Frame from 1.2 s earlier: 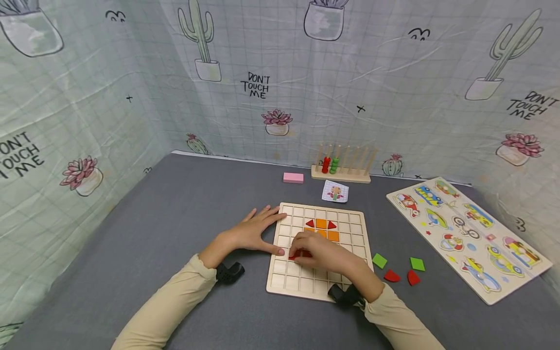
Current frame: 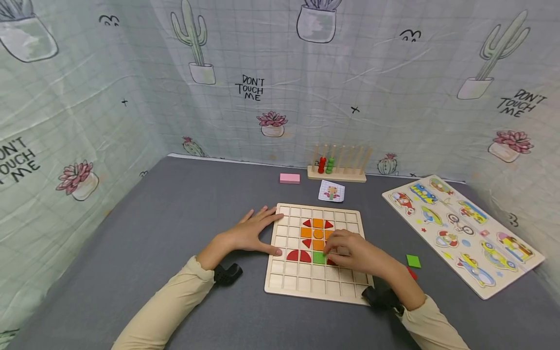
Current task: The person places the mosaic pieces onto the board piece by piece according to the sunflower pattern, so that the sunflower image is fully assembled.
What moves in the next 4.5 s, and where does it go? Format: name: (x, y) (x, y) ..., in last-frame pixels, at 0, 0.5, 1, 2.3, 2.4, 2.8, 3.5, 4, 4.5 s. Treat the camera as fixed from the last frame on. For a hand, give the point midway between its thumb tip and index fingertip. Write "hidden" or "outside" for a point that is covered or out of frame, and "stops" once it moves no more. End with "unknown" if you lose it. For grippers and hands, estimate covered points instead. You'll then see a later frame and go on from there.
green square tile: (376, 257) (376, 257) (375, 256) (346, 260) (340, 261) (324, 274) (320, 272) stops
right hand: (324, 258) (356, 260) (369, 261) (340, 264) (335, 267) (322, 280) (314, 280) (323, 273) (359, 265)

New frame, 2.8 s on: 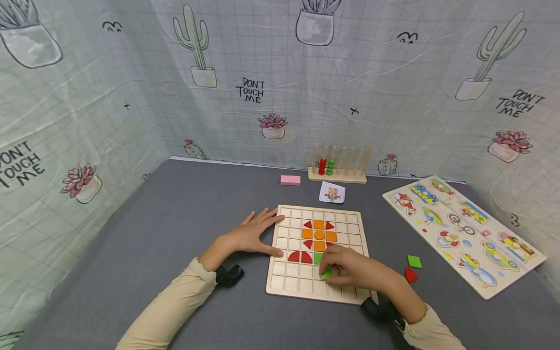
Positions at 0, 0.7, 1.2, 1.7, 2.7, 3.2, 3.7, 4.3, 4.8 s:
red quarter-circle tile: (389, 274) (389, 274) (389, 274) (389, 274) (385, 273) (383, 267) (363, 259) (336, 272) (332, 272)
right hand: (323, 280) (315, 280) (325, 273) (360, 265) (382, 277) (378, 272) (358, 266) (331, 279) (329, 278)

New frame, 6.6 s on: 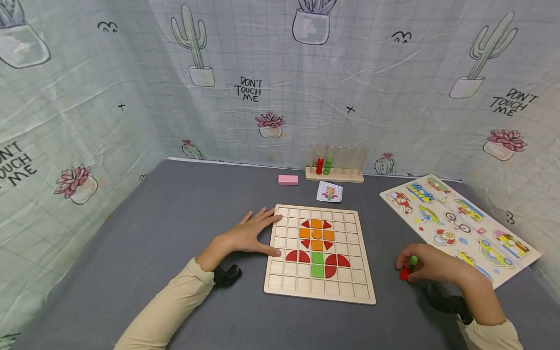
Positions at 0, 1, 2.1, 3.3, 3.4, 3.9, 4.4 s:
red quarter-circle tile: (405, 274) (386, 265) (328, 260) (306, 267) stops
right hand: (403, 276) (378, 273) (319, 272) (301, 274) (301, 274) (305, 274) (315, 270)

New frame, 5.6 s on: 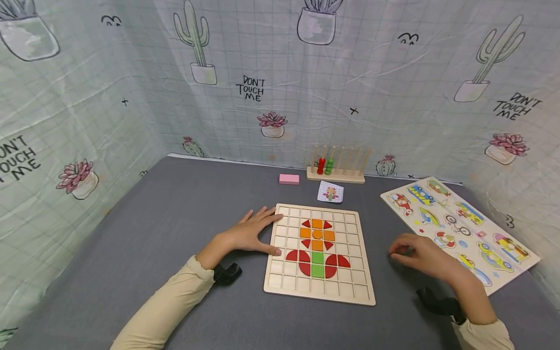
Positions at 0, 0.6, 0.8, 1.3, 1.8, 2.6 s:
green square tile: hidden (410, 260) (409, 261) (404, 259) (391, 257) hidden
right hand: (391, 258) (402, 265) (403, 266) (400, 263) (386, 258) unknown

